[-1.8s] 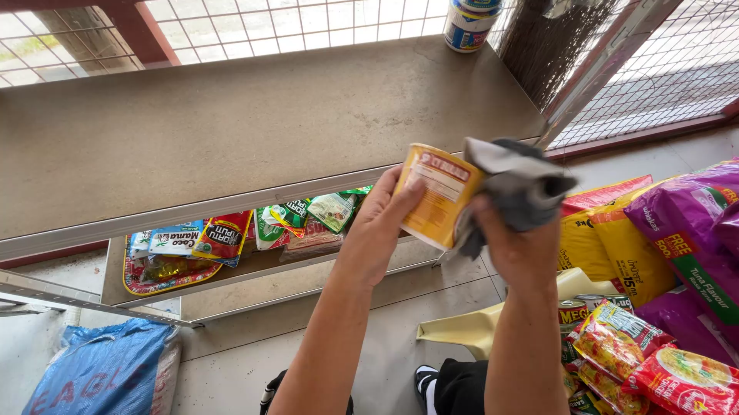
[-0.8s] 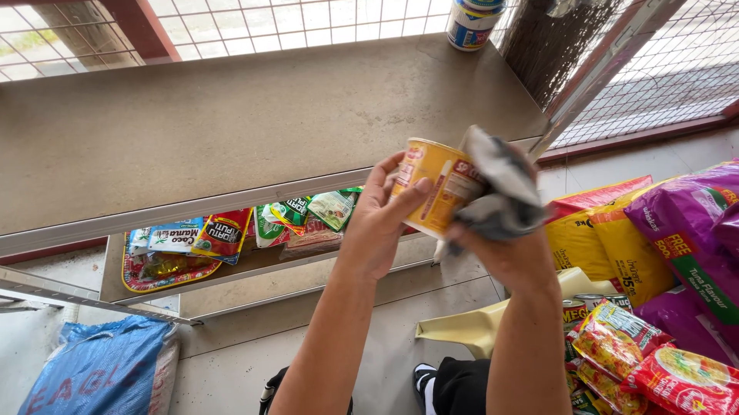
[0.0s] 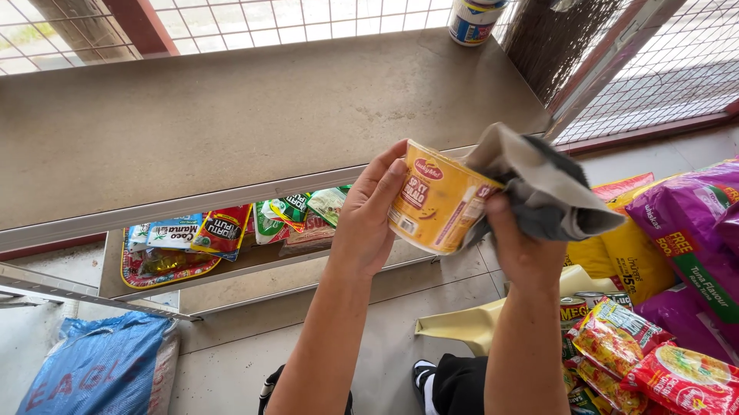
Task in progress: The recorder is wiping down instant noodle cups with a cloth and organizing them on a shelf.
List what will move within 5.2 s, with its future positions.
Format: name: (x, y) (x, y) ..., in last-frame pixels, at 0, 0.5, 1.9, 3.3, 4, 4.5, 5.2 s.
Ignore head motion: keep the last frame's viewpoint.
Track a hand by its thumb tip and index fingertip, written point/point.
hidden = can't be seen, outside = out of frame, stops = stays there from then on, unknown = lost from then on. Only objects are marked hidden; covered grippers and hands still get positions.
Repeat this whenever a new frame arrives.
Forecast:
yellow instant noodle cup: (441, 198) (420, 201) (432, 201) (426, 195) (438, 196) (428, 195) (437, 207)
gray and white cloth: (539, 188) (478, 203) (508, 191) (506, 188) (529, 178) (489, 188) (529, 187)
left hand: (394, 165)/(412, 147) (398, 169)/(421, 167) (428, 194)/(416, 163) (375, 164)/(404, 153) (412, 177)/(418, 160) (421, 186)/(400, 156) (441, 206)/(425, 168)
right hand: (494, 200)/(527, 169) (427, 265)/(495, 151) (468, 208)/(501, 164) (457, 228)/(487, 175) (487, 187)/(505, 174) (443, 217)/(493, 153) (485, 192)/(516, 162)

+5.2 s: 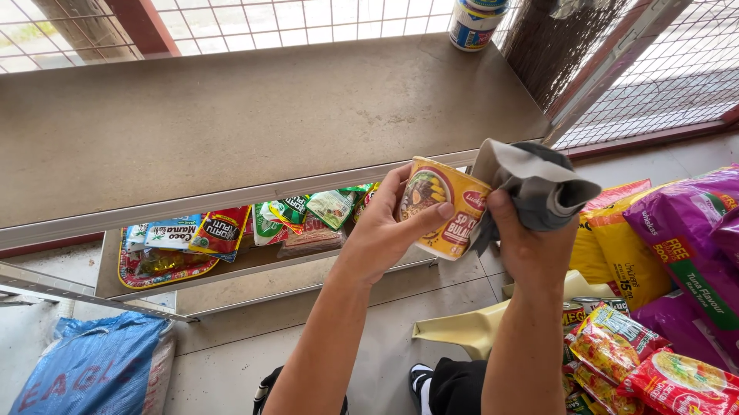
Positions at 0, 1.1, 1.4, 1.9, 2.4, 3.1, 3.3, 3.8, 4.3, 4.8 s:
yellow instant noodle cup: (441, 207) (439, 197) (434, 209) (440, 206) (437, 202) (429, 193) (422, 200) (430, 202) stops
gray and white cloth: (533, 188) (498, 195) (523, 191) (535, 193) (505, 186) (488, 208) (503, 186) (523, 186) (504, 199) (531, 190)
left hand: (446, 206)/(430, 168) (438, 197)/(427, 166) (418, 187)/(422, 161) (426, 183)/(440, 171) (417, 177)/(438, 175) (400, 168)/(424, 165) (410, 179)/(420, 166) (425, 185)/(419, 157) (420, 183)/(419, 156) (419, 182)/(427, 162)
right hand: (489, 192)/(521, 163) (455, 243)/(512, 155) (489, 204)/(508, 190) (496, 194)/(515, 175) (475, 203)/(499, 167) (453, 262)/(477, 173) (471, 203)/(488, 175) (481, 197)/(502, 179) (462, 224)/(495, 166) (486, 204)/(514, 171)

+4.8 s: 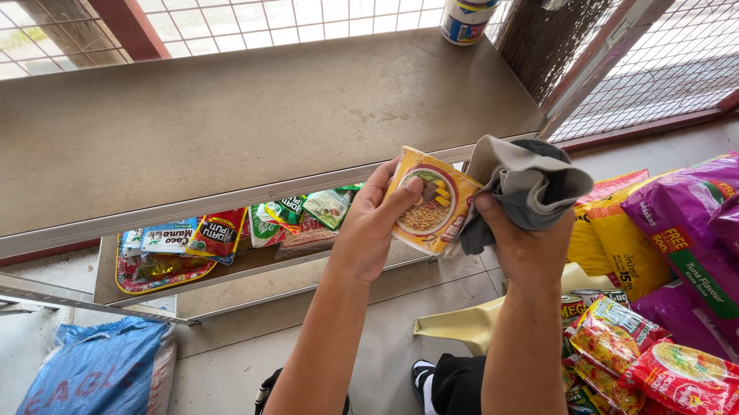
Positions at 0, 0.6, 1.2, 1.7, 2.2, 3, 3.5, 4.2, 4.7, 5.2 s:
yellow instant noodle cup: (430, 202) (415, 193) (420, 198) (433, 205) (420, 204) (426, 207) (412, 195) (414, 201) (427, 200) (433, 202)
gray and white cloth: (525, 186) (465, 199) (493, 199) (530, 195) (502, 209) (530, 202) (462, 209) (480, 198) (518, 192) (549, 189)
left hand: (412, 180)/(420, 159) (395, 173)/(398, 152) (399, 181)/(402, 156) (426, 197)/(426, 164) (414, 205)/(406, 157) (413, 200)/(399, 151) (400, 175)/(373, 148) (388, 171)/(397, 158) (404, 182)/(402, 159) (398, 173)/(420, 163)
right hand: (480, 200)/(508, 167) (411, 247)/(482, 148) (448, 224)/(481, 170) (488, 198)/(526, 172) (478, 203)/(516, 174) (477, 208)/(515, 169) (406, 279)/(489, 158) (449, 208)/(486, 164) (476, 199)/(514, 167) (501, 195)/(539, 164)

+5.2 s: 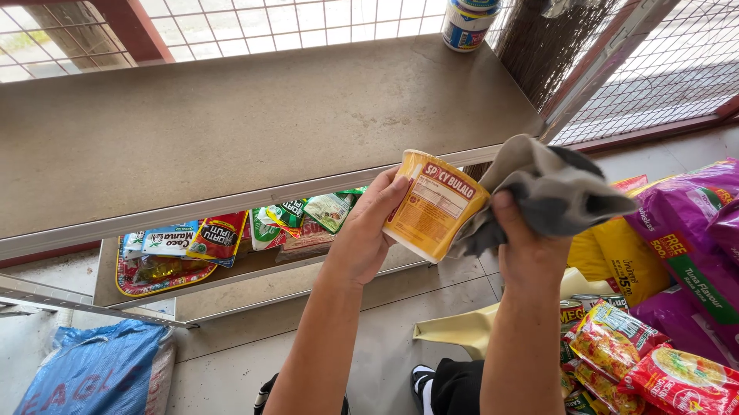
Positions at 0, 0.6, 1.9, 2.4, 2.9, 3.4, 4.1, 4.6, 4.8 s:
yellow instant noodle cup: (433, 206) (430, 201) (425, 196) (425, 194) (418, 196) (410, 195) (420, 200) (405, 198) (389, 202)
gray and white cloth: (547, 194) (537, 192) (482, 202) (491, 197) (503, 192) (474, 189) (492, 194) (460, 205) (437, 215)
left hand: (399, 177)/(420, 168) (386, 173)/(418, 173) (397, 178)/(401, 157) (403, 185)/(412, 162) (411, 203)/(405, 161) (393, 191)/(396, 170) (405, 206)/(398, 173) (407, 204)/(381, 170) (383, 196)/(367, 174)
right hand: (501, 199)/(538, 170) (491, 201)/(528, 171) (447, 226)/(475, 177) (457, 222)/(471, 189) (465, 212)/(489, 175) (451, 205)/(479, 161) (455, 216)/(492, 173) (429, 235)/(470, 175) (422, 232)/(446, 184)

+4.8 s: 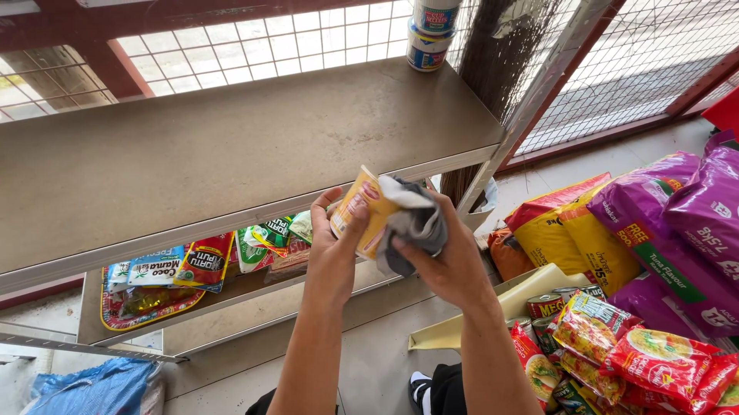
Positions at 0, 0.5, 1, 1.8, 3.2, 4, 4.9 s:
yellow instant noodle cup: (365, 213) (366, 230) (365, 222) (394, 228) (395, 241) (379, 232) (384, 238)
gray and white cloth: (410, 221) (401, 241) (414, 256) (439, 214) (440, 233) (412, 246) (435, 249)
left hand: (357, 208)/(343, 189) (346, 203)/(358, 197) (344, 203)/(348, 198) (371, 210)/(381, 198) (384, 224)/(383, 207) (368, 216)/(370, 206) (371, 218)/(375, 205)
right hand: (397, 239)/(416, 192) (388, 267)/(389, 201) (407, 273)/(393, 215) (437, 219)/(438, 193) (432, 240)/(428, 190) (388, 263)/(407, 188) (456, 267)/(441, 214)

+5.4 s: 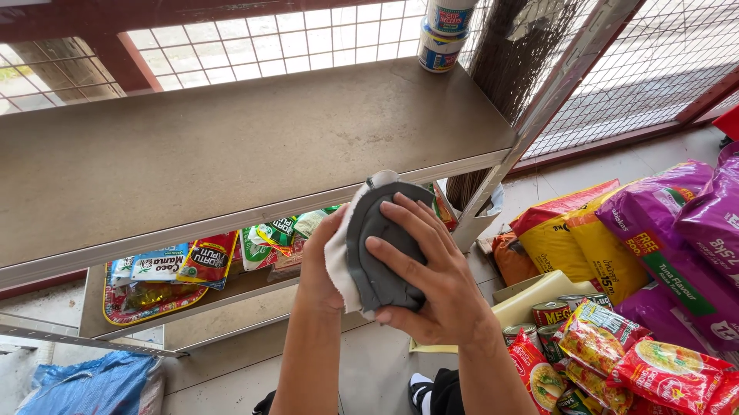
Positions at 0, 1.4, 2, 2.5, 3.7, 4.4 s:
yellow instant noodle cup: hidden (407, 233) (387, 237) (424, 234) (420, 223) (417, 221)
gray and white cloth: (378, 243) (453, 240) (423, 243) (460, 248) (462, 234) (458, 229)
left hand: (335, 211)/(371, 203) (415, 236)/(392, 202) (376, 212)/(382, 204) (442, 255)/(421, 209) (432, 249)/(390, 190) (427, 238)/(392, 188)
right hand: (372, 318)/(372, 242) (460, 225)/(437, 184) (405, 264)/(438, 182) (462, 224)/(445, 208) (461, 232)/(452, 186) (453, 230)/(453, 180)

